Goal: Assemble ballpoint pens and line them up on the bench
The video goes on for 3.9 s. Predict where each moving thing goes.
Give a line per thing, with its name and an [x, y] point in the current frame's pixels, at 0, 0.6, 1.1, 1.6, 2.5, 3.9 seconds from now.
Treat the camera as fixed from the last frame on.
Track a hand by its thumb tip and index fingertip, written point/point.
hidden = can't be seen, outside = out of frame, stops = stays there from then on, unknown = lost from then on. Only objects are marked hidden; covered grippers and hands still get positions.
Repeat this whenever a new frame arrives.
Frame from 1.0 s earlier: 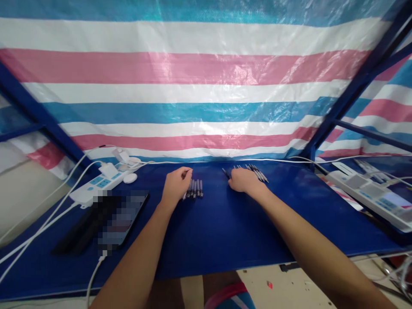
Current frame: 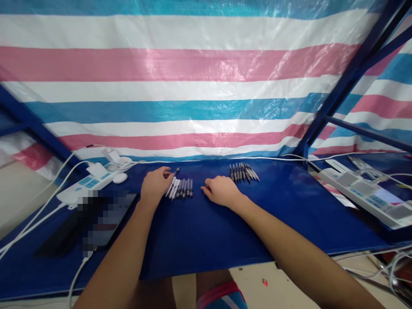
white pen barrel: [170, 188] [170, 188] [170, 188] [172, 186] [173, 186] [178, 178]
purple pen barrel: [175, 173] [165, 172] hidden hidden hidden hidden
bunch of purple pen barrels: [185, 188] [185, 188] [185, 188] [187, 188] [187, 188] [190, 179]
left hand: [173, 174]/[171, 170] [167, 170]/[165, 166] [174, 175]/[175, 176] [182, 198]/[176, 174] [179, 202]/[176, 176] [179, 179]/[178, 181]
right hand: [204, 188]/[210, 189] [204, 189]/[211, 192] [204, 189]/[211, 193] [194, 201]/[193, 183] [187, 205]/[190, 182] [196, 192]/[194, 180]

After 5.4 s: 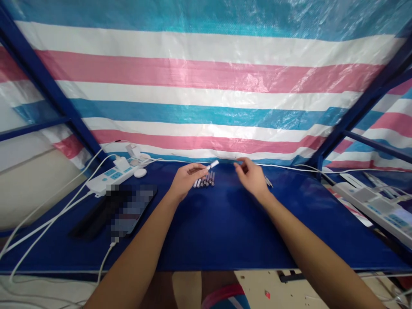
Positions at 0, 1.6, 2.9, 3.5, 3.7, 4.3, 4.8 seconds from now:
white pen barrel: [211, 166] [209, 166] [217, 172] [218, 178] [214, 175] [209, 175] [199, 169]
pen tip with refill: hidden hidden [240, 174] [238, 178] [228, 180] [228, 178] [219, 170]
dark pen tip with refill: hidden hidden [280, 174] [280, 174] [280, 174] [280, 174] [268, 176]
left hand: [208, 171]/[205, 169] [205, 167]/[203, 165] [214, 173]/[212, 171] [223, 181]/[219, 176] [226, 182]/[223, 177] [222, 178]/[221, 175] [211, 171]/[209, 168]

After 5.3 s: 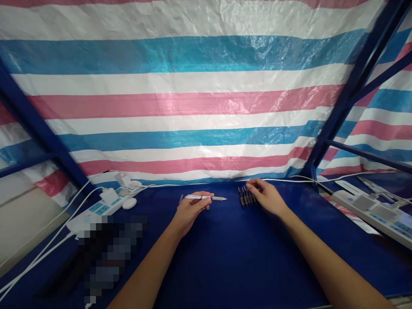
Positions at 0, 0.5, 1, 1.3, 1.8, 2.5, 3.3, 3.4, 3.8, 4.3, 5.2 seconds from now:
white pen barrel: [198, 197] [199, 201] [197, 199] [196, 202] [199, 202] [202, 204] [202, 193] [199, 194] [201, 194] [200, 194] [184, 192]
pen tip with refill: [219, 198] [218, 200] [216, 201] [217, 200] [219, 202] [219, 204] [215, 208] [214, 206] [209, 210] [209, 211] hidden
left hand: [211, 199]/[212, 195] [212, 202]/[213, 197] [211, 202]/[212, 196] [211, 203]/[213, 197] [214, 205]/[215, 198] [215, 206]/[216, 199] [210, 197]/[206, 183] [208, 196]/[198, 180] [207, 197]/[197, 178] [206, 197]/[197, 178] [189, 191]/[188, 188]
right hand: [248, 188]/[247, 187] [221, 194]/[221, 205] [220, 198]/[220, 204] [220, 201]/[219, 200] [220, 201]/[220, 203] [222, 196]/[222, 210] [217, 201]/[217, 213] stops

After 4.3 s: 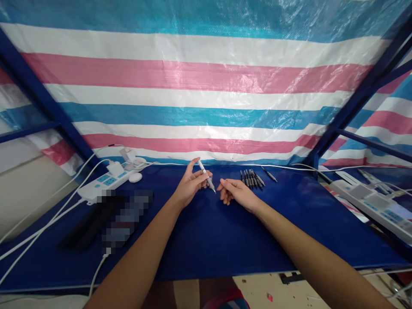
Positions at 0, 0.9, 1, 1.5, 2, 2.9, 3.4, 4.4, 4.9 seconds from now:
white pen barrel: [204, 171] [187, 169] [183, 167] [164, 170] [156, 176] stops
white pen barrel: hidden [194, 182] [194, 182] [194, 182] [194, 182] [194, 182] [194, 182] [196, 169] [196, 167]
pen tip with refill: [212, 186] hidden hidden hidden [153, 185] stops
left hand: [209, 174]/[200, 157] [191, 170]/[190, 167] [186, 170]/[186, 167] [166, 179]/[169, 168] [182, 181]/[187, 173] [190, 166]/[188, 160] [188, 179]/[187, 174] [197, 169]/[197, 171] [202, 171]/[199, 165]
right hand: [220, 180]/[218, 190] [220, 181]/[218, 192] [219, 182]/[218, 193] [219, 183]/[218, 194] [229, 174]/[229, 182] [264, 171]/[266, 172] [259, 171]/[262, 173] [261, 176]/[262, 174] [265, 177]/[264, 174]

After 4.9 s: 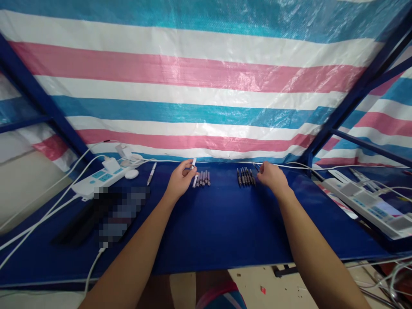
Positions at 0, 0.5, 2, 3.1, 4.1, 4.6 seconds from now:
white pen barrel: [193, 165] [202, 174] [208, 181] [207, 178] stops
pen tip with refill: [256, 169] [220, 175] [224, 179] stops
left hand: [198, 168]/[195, 162] [206, 174]/[211, 177] [211, 184]/[219, 178] [214, 182]/[212, 175] [214, 178]/[209, 169] [214, 178]/[210, 175]
right hand: [261, 175]/[260, 172] [228, 182]/[225, 179] [222, 183]/[221, 179] [224, 179]/[225, 180] [225, 177]/[225, 180] [227, 171]/[226, 184]

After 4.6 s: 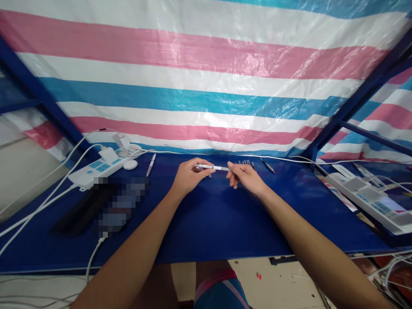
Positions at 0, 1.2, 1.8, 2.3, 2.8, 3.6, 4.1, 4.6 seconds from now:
white pen barrel: [209, 167] [203, 164] [203, 167] [185, 156] [155, 163] [156, 167] stops
pen tip with refill: [225, 169] [205, 180] [204, 184] hidden hidden [157, 177] stops
left hand: [215, 170]/[211, 166] [204, 160]/[200, 148] [205, 162]/[202, 153] [187, 159]/[190, 155] [167, 172]/[173, 163] [196, 170]/[195, 168] [192, 170]/[194, 167] [193, 174]/[191, 168]
right hand: [229, 163]/[227, 177] [222, 172]/[222, 182] [223, 172]/[222, 179] [222, 175]/[221, 182] [221, 177]/[221, 184] [248, 156]/[249, 160] [268, 164]/[271, 163] [268, 163]/[269, 160]

